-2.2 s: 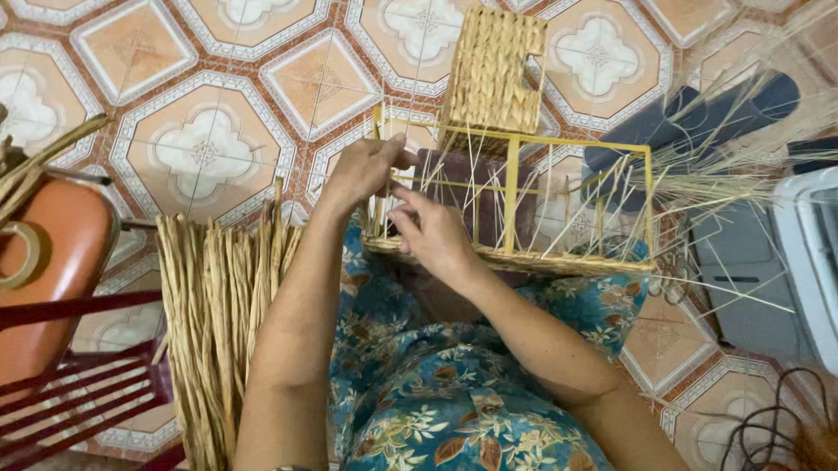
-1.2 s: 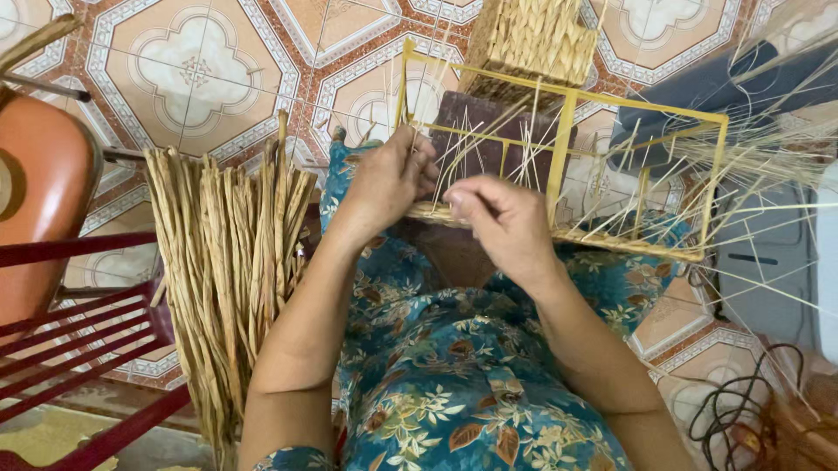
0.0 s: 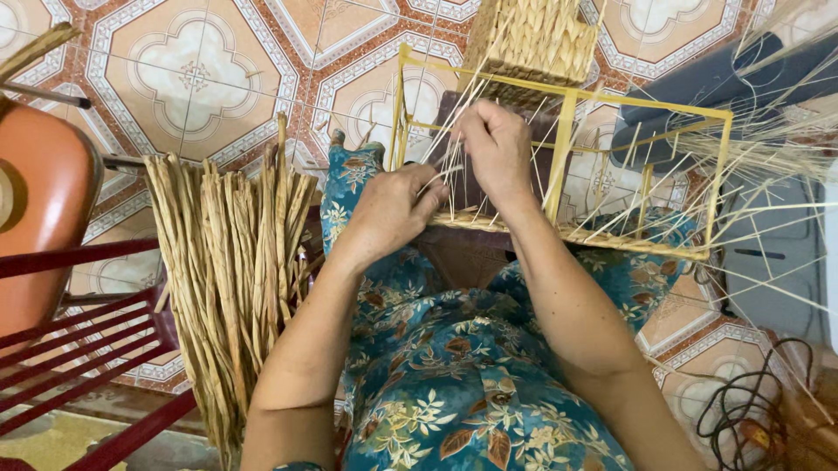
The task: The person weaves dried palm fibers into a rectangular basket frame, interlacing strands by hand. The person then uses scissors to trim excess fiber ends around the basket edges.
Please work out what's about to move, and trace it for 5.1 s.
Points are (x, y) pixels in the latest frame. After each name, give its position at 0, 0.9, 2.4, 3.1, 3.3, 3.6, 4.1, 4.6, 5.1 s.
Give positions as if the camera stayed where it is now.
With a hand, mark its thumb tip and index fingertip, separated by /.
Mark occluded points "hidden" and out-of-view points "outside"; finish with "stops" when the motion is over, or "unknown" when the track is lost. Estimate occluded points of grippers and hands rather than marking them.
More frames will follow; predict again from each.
left hand: (444, 189)/(432, 189) (431, 172)/(430, 173) (459, 211)/(449, 205) (465, 193)/(457, 191) (482, 216)/(463, 201) (477, 222)/(463, 212) (471, 215)/(469, 212) (470, 186)/(463, 190) (481, 169)/(473, 182)
right hand: (467, 112)/(460, 133) (450, 189)/(461, 189) (511, 138)/(505, 143) (482, 152)/(490, 159) (489, 127)/(492, 128) (490, 117)/(488, 129) (517, 164)/(514, 166) (528, 170)/(520, 166) (499, 154)/(503, 163)

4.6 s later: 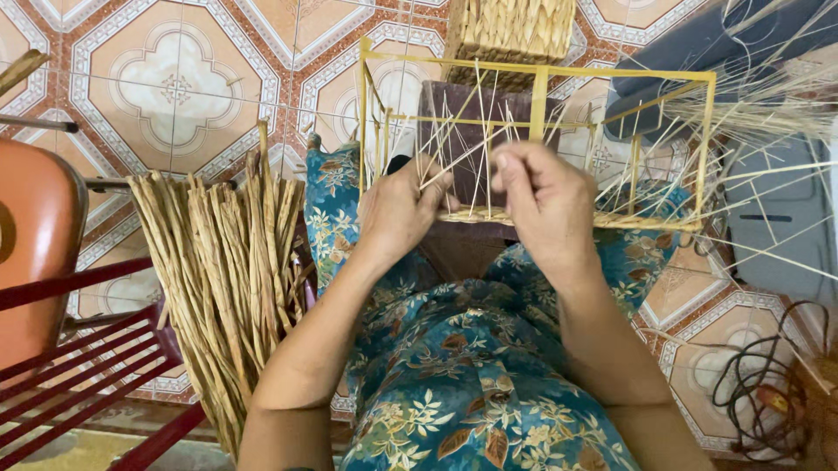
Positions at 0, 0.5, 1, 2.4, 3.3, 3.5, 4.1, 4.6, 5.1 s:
left hand: (448, 178)/(442, 183) (458, 160)/(452, 174) (479, 224)/(465, 211) (495, 225)/(477, 209) (469, 215)/(471, 208) (473, 215)/(474, 198) (480, 169)/(479, 177) (500, 221)/(497, 206) (492, 202)/(495, 189)
right hand: (502, 156)/(494, 153) (475, 142)/(480, 152) (487, 127)/(481, 139) (503, 131)/(506, 151) (516, 197)/(514, 193) (528, 171)/(526, 155) (507, 151)/(520, 120) (523, 148)/(530, 147) (534, 163)/(543, 138)

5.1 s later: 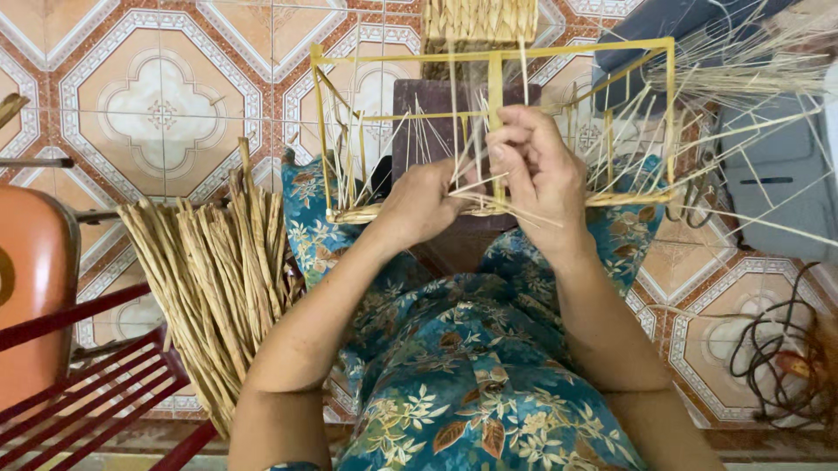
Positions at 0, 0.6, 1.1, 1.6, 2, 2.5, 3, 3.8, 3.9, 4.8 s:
yellow rectangular basket frame with woven side and loose strands: (495, 133) (491, 136) (485, 137) (484, 138) (486, 140) (486, 136) (484, 136) (477, 143) (478, 137) (470, 145)
left hand: (470, 196)/(472, 182) (465, 111)/(464, 117) (467, 98)/(467, 101) (480, 102)/(416, 33) (514, 227)/(514, 197) (514, 205)/(511, 197) (513, 177)/(509, 165) (530, 209)/(530, 202) (527, 206)/(528, 199) (521, 181)/(502, 188)
right hand: (504, 152)/(509, 127) (512, 183)/(528, 164) (511, 168)/(514, 156) (506, 167)/(510, 149) (509, 162)/(513, 156) (529, 173)/(539, 172) (545, 175)/(559, 156) (542, 128)/(542, 127) (553, 146)/(555, 145) (547, 150)/(568, 135)

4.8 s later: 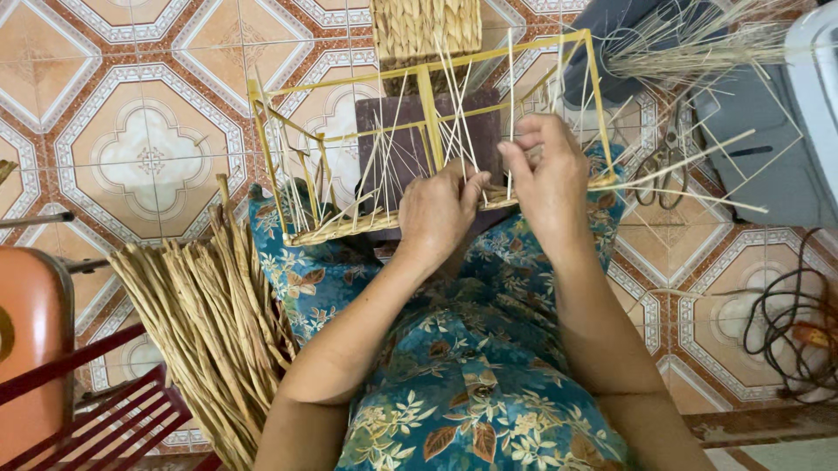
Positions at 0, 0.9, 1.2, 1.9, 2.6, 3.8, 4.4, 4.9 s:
left hand: (486, 176)/(470, 185) (506, 198)/(497, 196) (511, 191)/(500, 192) (505, 183)/(488, 168) (525, 193)/(516, 183) (516, 152)/(517, 156) (538, 195)/(545, 178) (535, 182)/(535, 164)
right hand: (507, 142)/(525, 126) (523, 154)/(533, 150) (529, 149)/(531, 146) (515, 120)/(516, 113) (556, 138)/(557, 137) (527, 124)/(527, 129) (552, 150)/(545, 152) (567, 145)/(569, 125)

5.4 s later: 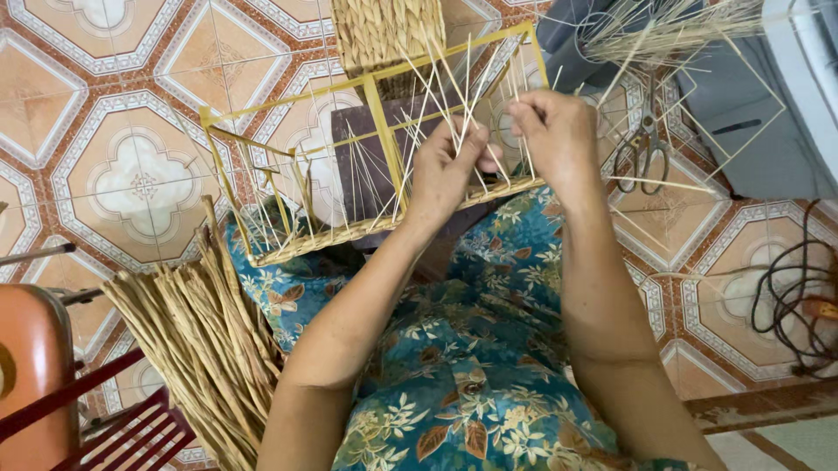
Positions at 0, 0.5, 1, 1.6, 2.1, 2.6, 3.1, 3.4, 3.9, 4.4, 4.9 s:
yellow rectangular basket frame with woven side and loose strands: (385, 152) (386, 156) (377, 146) (379, 155) (377, 154) (377, 154) (362, 148) (357, 125) (382, 84) (433, 107) (407, 127)
left hand: (481, 135)/(484, 137) (531, 184)/(508, 174) (510, 188)/(529, 157) (515, 126)/(515, 133) (491, 113)/(497, 117) (513, 127)/(503, 117) (447, 181)/(430, 180) (262, 105)/(265, 89) (52, 91)/(147, 53) (343, 174)/(354, 176) (376, 233)/(366, 230)
right hand: (514, 104)/(510, 105) (509, 84)/(505, 93) (546, 110)/(537, 118) (593, 184)/(586, 171) (515, 98)/(525, 57) (519, 99)/(522, 67) (532, 263)/(516, 240) (478, 219)/(486, 175) (555, 84)/(566, 56) (446, 175)/(444, 164) (407, 198)/(401, 185)

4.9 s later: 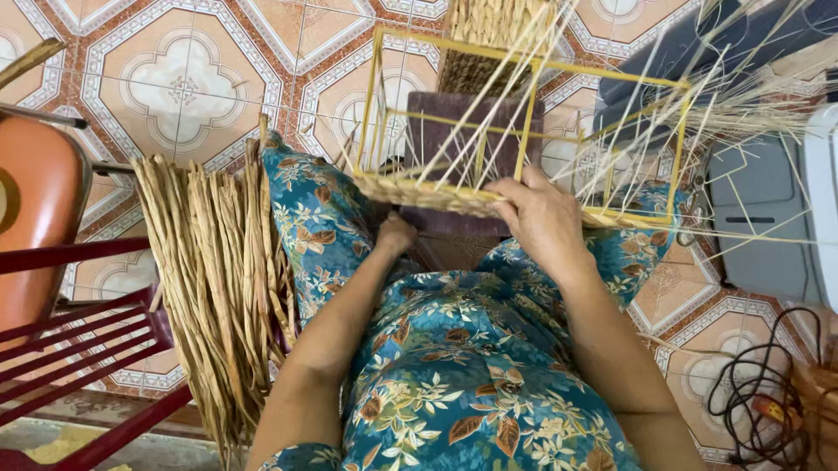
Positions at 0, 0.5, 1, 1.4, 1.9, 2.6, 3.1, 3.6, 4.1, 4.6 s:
yellow rectangular basket frame with woven side and loose strands: (521, 137) (517, 145) (516, 154) (517, 160) (526, 165) (523, 165) (528, 157) (530, 157) (527, 156) (522, 152)
left hand: (410, 221)/(400, 214) (361, 228)/(351, 202) (443, 174)/(452, 167) (426, 162)/(436, 167) (448, 171)/(457, 153) (469, 170)/(477, 164) (465, 216)/(466, 201) (461, 230)/(455, 223) (457, 233)/(455, 225) (465, 222)/(460, 208)
right hand: (492, 204)/(490, 190) (519, 224)/(522, 179) (493, 218)/(495, 198) (517, 199)/(526, 182) (521, 207)/(521, 176) (456, 196)/(453, 185) (475, 190)/(456, 156) (497, 231)/(496, 220) (490, 229)/(498, 223) (517, 238)/(535, 237)

